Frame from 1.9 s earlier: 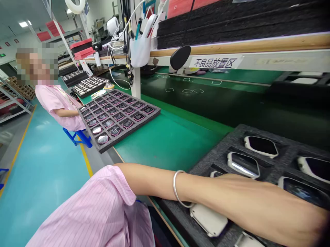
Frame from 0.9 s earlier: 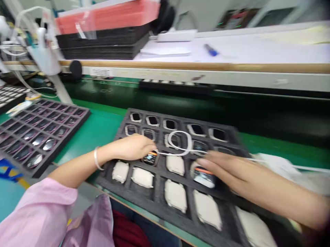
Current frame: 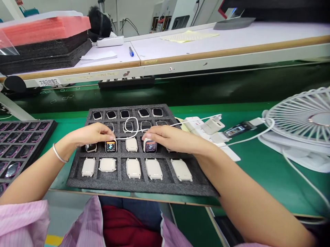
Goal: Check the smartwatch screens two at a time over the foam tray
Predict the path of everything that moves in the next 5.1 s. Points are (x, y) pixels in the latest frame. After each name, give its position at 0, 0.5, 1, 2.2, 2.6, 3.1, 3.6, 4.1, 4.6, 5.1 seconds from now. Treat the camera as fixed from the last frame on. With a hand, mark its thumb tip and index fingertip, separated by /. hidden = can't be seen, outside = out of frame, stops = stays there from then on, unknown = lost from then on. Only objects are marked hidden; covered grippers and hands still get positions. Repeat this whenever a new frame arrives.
white charging cable: (136, 128) (147, 127) (147, 127) (147, 127) (148, 127) (145, 126) (144, 128) (132, 131) stops
white charging cable: (317, 199) (322, 198) (319, 199) (308, 200) (310, 200) (292, 204) (217, 184) (259, 199) (243, 195) (218, 175)
cream smartwatch body: (89, 167) (89, 167) (89, 167) (89, 167) (89, 167) (89, 167) (89, 167) (87, 156) (87, 162) (86, 169)
left hand: (115, 139)/(112, 142) (131, 147)/(132, 147) (134, 139)/(131, 134) (135, 136)/(129, 145) (135, 137)/(131, 145) (128, 122)/(126, 124) (89, 171)/(91, 175) (85, 158)/(88, 154) unknown
right hand: (145, 134)/(144, 142) (193, 166)/(177, 167) (204, 171)/(198, 178) (197, 160)/(190, 166) (206, 152)/(199, 155) (174, 171)/(165, 174) (163, 163)/(158, 164) (164, 160)/(161, 166) (166, 153)/(165, 157) (142, 170)/(138, 174)

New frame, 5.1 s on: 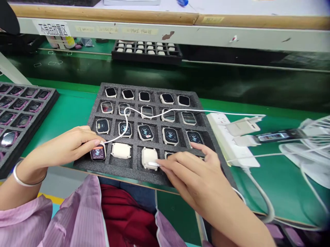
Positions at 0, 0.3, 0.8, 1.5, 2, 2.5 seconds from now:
white charging cable: (162, 113) (163, 112) (179, 108) (186, 105) (180, 104) (187, 102)
white charging cable: (315, 199) (313, 192) (245, 206) (253, 209) (248, 208) (247, 208)
left hand: (104, 143)/(98, 153) (103, 143)/(103, 145) (128, 150)/(131, 146) (122, 154)/(121, 141) (124, 163)/(125, 145) (115, 148)/(125, 130)
right hand: (169, 164)/(159, 166) (171, 152)/(161, 156) (169, 155)/(157, 156) (171, 156)/(159, 158) stops

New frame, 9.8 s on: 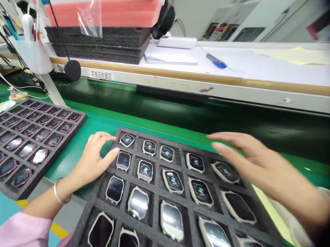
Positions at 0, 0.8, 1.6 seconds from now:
black foam watch tray: (170, 199) (151, 183) (151, 183)
cream smartwatch body: (150, 147) hidden (170, 122)
cream smartwatch body: (127, 140) (162, 120) (152, 120)
left hand: (117, 148)/(116, 140) (170, 129)/(165, 119) (156, 125)/(156, 115)

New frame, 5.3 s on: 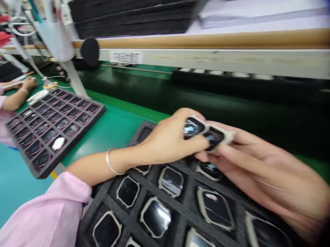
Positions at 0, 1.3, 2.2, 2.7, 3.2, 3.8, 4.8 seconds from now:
cream smartwatch body: (217, 138) (232, 133) (233, 133) (235, 135) (241, 135) (244, 136) (245, 134)
cream smartwatch body: (193, 128) (192, 123) (188, 123) (191, 122) stops
left hand: (199, 136)/(206, 125) (200, 132)/(199, 117) (201, 131)/(197, 115) (206, 129)/(199, 116) (209, 129)/(199, 114) (211, 129)/(197, 115) (209, 132)/(202, 115)
right hand: (217, 144)/(201, 126) (251, 145)/(215, 118) (253, 144)/(217, 117) (257, 146)/(216, 118) (270, 148)/(216, 119) (278, 150)/(216, 119) (280, 147)/(219, 120)

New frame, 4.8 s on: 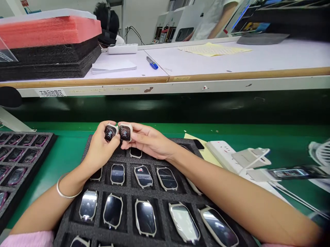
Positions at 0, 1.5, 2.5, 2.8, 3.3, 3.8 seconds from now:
cream smartwatch body: (125, 132) (137, 147) (139, 147) stops
cream smartwatch body: (110, 132) (119, 149) (120, 150) (120, 151) (123, 154) (123, 154)
left hand: (118, 135)/(115, 125) (120, 149)/(119, 138) (125, 153)/(121, 142) (125, 157)/(121, 142) (122, 153)/(123, 144) (124, 154)/(123, 145)
right hand: (131, 135)/(118, 127) (137, 150)/(134, 137) (136, 155)/(133, 138) (136, 158)/(132, 138) (136, 149)/(133, 139) (136, 154)/(133, 140)

